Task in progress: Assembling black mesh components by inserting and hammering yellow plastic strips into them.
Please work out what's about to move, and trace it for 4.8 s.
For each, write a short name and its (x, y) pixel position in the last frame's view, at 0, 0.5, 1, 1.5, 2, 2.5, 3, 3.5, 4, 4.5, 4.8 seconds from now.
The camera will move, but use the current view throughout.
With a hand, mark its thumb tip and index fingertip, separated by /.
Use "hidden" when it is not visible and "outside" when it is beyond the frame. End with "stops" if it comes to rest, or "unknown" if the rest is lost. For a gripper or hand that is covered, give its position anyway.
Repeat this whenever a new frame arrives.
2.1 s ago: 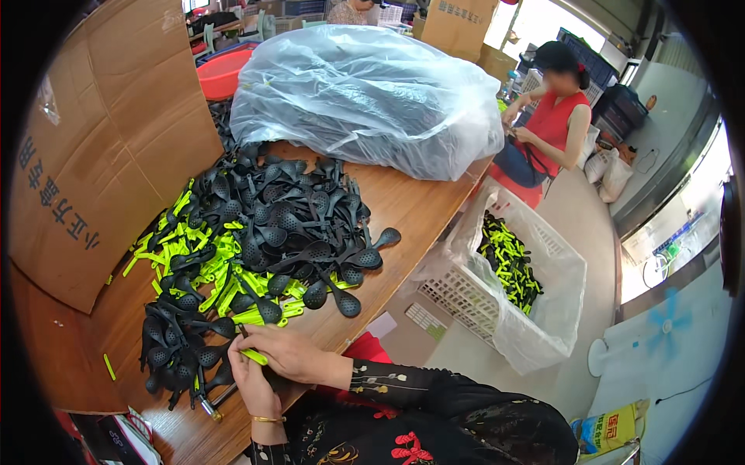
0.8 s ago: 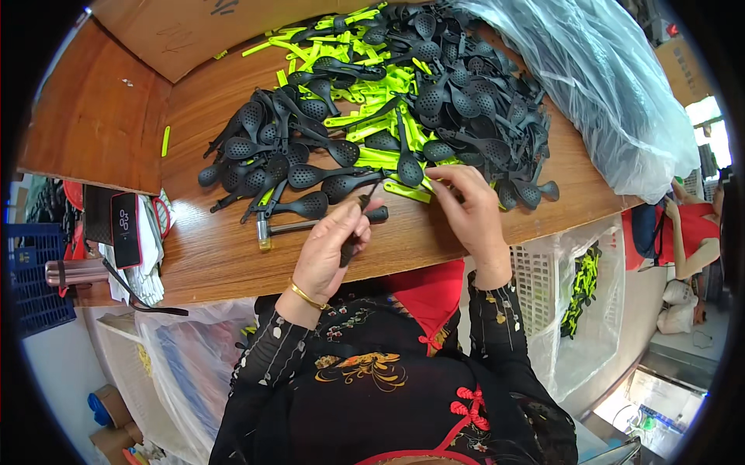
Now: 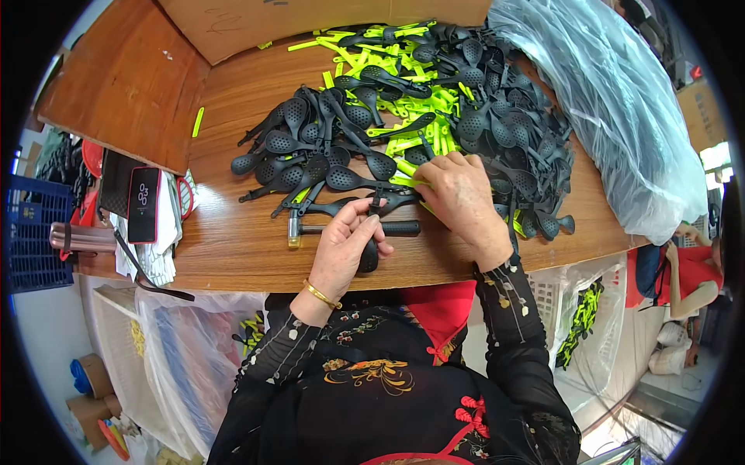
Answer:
black perforated spoon: (370, 241) (385, 241) (376, 239) (359, 176) (322, 177) (330, 165) (334, 157) (333, 158) (328, 156) (309, 160) (307, 161)
yellow plastic strip: (407, 178) (429, 174) (419, 174) (403, 167) hidden hidden hidden hidden hidden hidden hidden
yellow plastic strip: hidden hidden hidden hidden hidden hidden hidden (386, 148) (376, 184) (362, 173) (360, 172)
left hand: (375, 217)/(382, 201) (393, 218)/(404, 205) (383, 216)/(395, 202) (327, 186)/(363, 175) (362, 185)/(370, 172) (360, 181)/(371, 175) (359, 175)/(372, 165) (361, 174)/(370, 163) (344, 169)/(360, 160) (333, 168)/(344, 159) (333, 165)/(344, 159)
right hand: (423, 185)/(425, 182) (426, 180)/(424, 162) (452, 188)/(438, 176) (421, 188)/(418, 168) (416, 125)/(415, 121) (405, 138)/(400, 131) (418, 139)/(413, 129) (389, 143)/(393, 139) (392, 185)/(389, 176) (394, 184)/(370, 171) (393, 184)/(372, 171)

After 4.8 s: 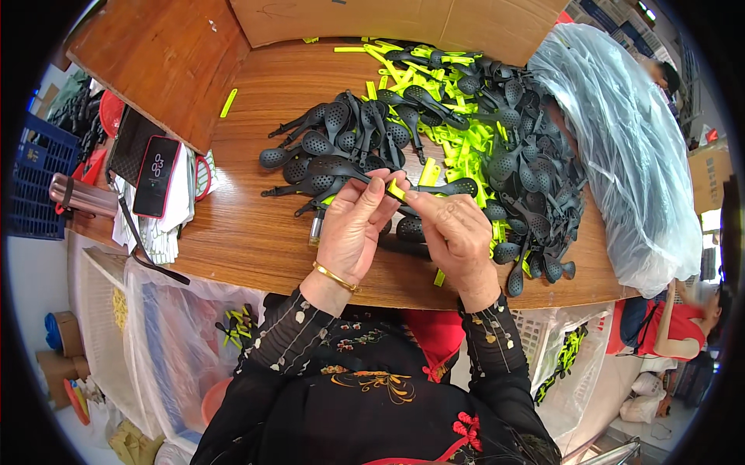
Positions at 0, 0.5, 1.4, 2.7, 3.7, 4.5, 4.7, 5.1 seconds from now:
black perforated spoon: (347, 170) (341, 169) (334, 165) (314, 192) (321, 189) stops
yellow plastic strip: (399, 193) (387, 193) (404, 189) (384, 206) (388, 196) (390, 194) (382, 191) hidden
yellow plastic strip: hidden hidden hidden hidden (392, 190) (398, 178) (381, 185) (376, 185)
left hand: (373, 180)/(383, 175) (362, 179)/(373, 177) (372, 178)/(381, 173) (355, 194)/(361, 182) (357, 182)/(366, 174) (354, 182)/(365, 171) stops
right hand: (427, 210)/(413, 194) (420, 215)/(400, 198) (433, 209)/(416, 191) (419, 185)/(416, 181) (409, 203)/(398, 178) (408, 187)/(405, 171) (397, 193)/(388, 180) (395, 191)/(384, 177)

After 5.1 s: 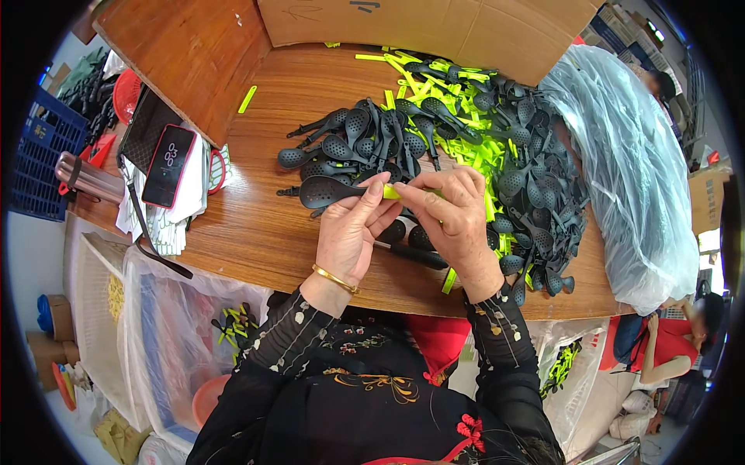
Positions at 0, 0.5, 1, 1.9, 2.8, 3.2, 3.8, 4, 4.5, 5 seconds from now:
small metal hammer with black grip: (390, 246) (390, 246) (390, 246) (390, 246) (371, 243) (362, 242) (293, 274) (296, 266) (346, 242) (321, 239)
black perforated spoon: (340, 192) (338, 189) (335, 184) (308, 215) (284, 244) (266, 323) (278, 316) (277, 315) (197, 221) (198, 232)
yellow plastic strip: (395, 192) (393, 185) (409, 192) (366, 211) (313, 226) (271, 278) (283, 269) (282, 267) (214, 188) (221, 190)
left hand: (372, 183)/(386, 175) (380, 185)/(383, 171) (383, 193)/(376, 159) (323, 234)/(336, 198) (295, 250)/(299, 239) (271, 303)/(281, 301) (282, 295)/(293, 293) (280, 294)/(291, 294) (219, 222)/(209, 196) (334, 230)/(334, 216)
right hand: (413, 199)/(404, 185) (406, 197)/(398, 184) (403, 204)/(400, 194) (377, 218)/(367, 204) (301, 235)/(312, 226) (386, 257)/(386, 240) (330, 264)/(311, 260) (333, 259)/(317, 254) (374, 224)/(370, 217) (377, 191)/(376, 178)

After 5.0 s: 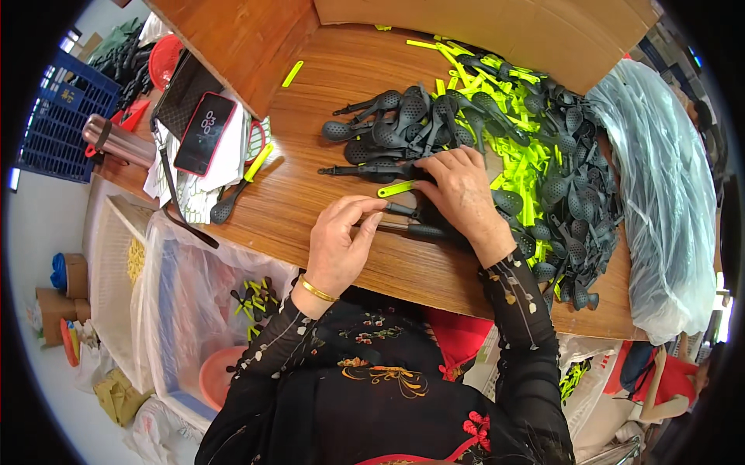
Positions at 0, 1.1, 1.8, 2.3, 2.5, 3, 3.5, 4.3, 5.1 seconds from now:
black perforated spoon: (410, 213) (403, 215) (417, 235) (421, 229) (435, 221) (434, 225) (438, 230) (389, 259) (398, 270)
yellow plastic strip: hidden (507, 154) (442, 180) (447, 215) (450, 207) (451, 220) (453, 226) (414, 201) (432, 225)
left hand: (375, 215)/(377, 201) (409, 190)/(426, 180) (427, 206)/(441, 196) (435, 236)/(435, 220) (437, 236)/(441, 218) (436, 237)/(434, 226) (439, 240)/(448, 220) (402, 239)/(413, 230) (416, 243)/(423, 234)
right hand: (422, 181)/(423, 168) (512, 154)/(507, 150) (450, 190)/(443, 170) (472, 224)/(456, 211) (478, 221)/(468, 205) (483, 227)/(472, 218) (480, 229)/(473, 222) (457, 184)/(440, 179) (443, 230)/(427, 218)

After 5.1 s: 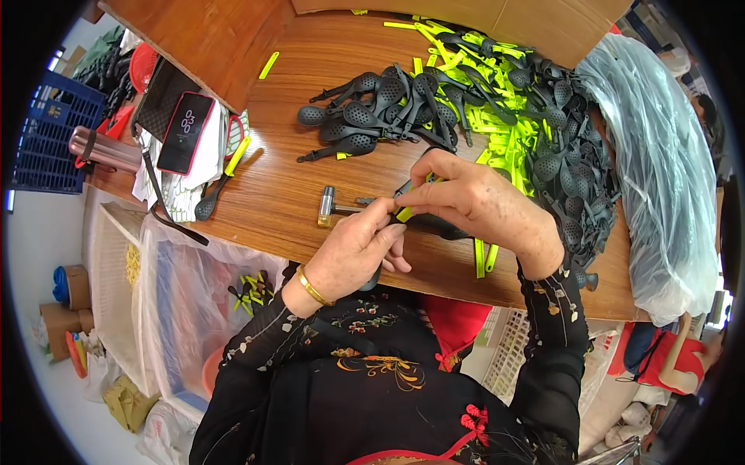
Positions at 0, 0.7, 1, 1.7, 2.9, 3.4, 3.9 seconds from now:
black perforated spoon: (380, 256) (393, 249) (390, 250) (406, 224) (410, 231) (247, 190) (242, 188)
black perforated spoon: hidden hidden hidden hidden hidden (435, 179) (477, 168)
yellow plastic strip: (412, 207) (427, 189) (422, 189) (422, 199) hidden hidden hidden
yellow plastic strip: hidden (455, 239) (452, 244) (454, 168) (447, 204) (268, 147) (252, 132)
left hand: (397, 226)/(405, 216) (409, 228)/(422, 206) (406, 228)/(419, 202) (426, 219)/(421, 212) (425, 225)/(431, 206) (256, 174)/(253, 155) (375, 204)/(381, 179)
right hand: (424, 211)/(405, 199) (412, 204)/(406, 198) (418, 195)/(403, 192) (425, 132)/(427, 124) (459, 190)/(445, 180) (440, 191)/(441, 164) (497, 181)/(499, 163)

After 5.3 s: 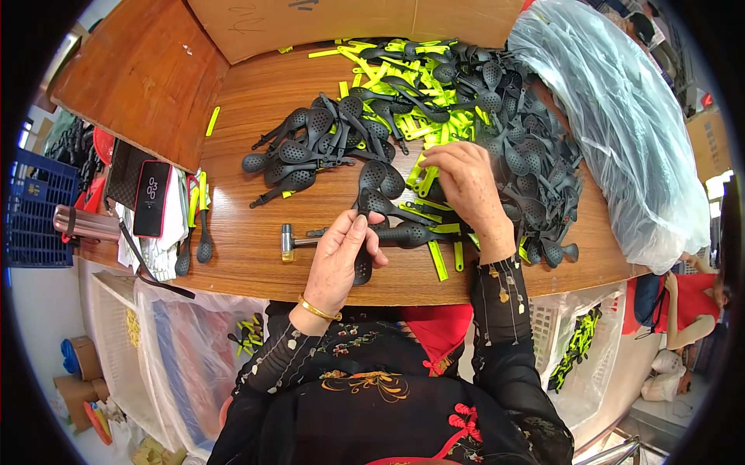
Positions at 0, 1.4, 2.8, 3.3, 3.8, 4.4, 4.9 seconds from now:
black perforated spoon: (363, 253) (365, 239) (368, 242) (369, 245) (363, 237) (371, 268) (367, 271)
yellow plastic strip: (428, 180) (375, 213) (406, 192) (395, 197) (381, 204) (392, 198) (389, 202)
left hand: (360, 217)/(381, 218) (379, 237)/(379, 220) (383, 232)/(382, 200) (384, 237)/(381, 223) (374, 230)/(380, 220) (385, 232)/(391, 214) (384, 238)/(383, 218)
right hand: (437, 171)/(428, 169) (380, 216)/(377, 209) (405, 189)/(395, 187) (379, 219)/(378, 207) (369, 217)/(373, 205) (383, 192)/(380, 194) (387, 177)/(380, 203)

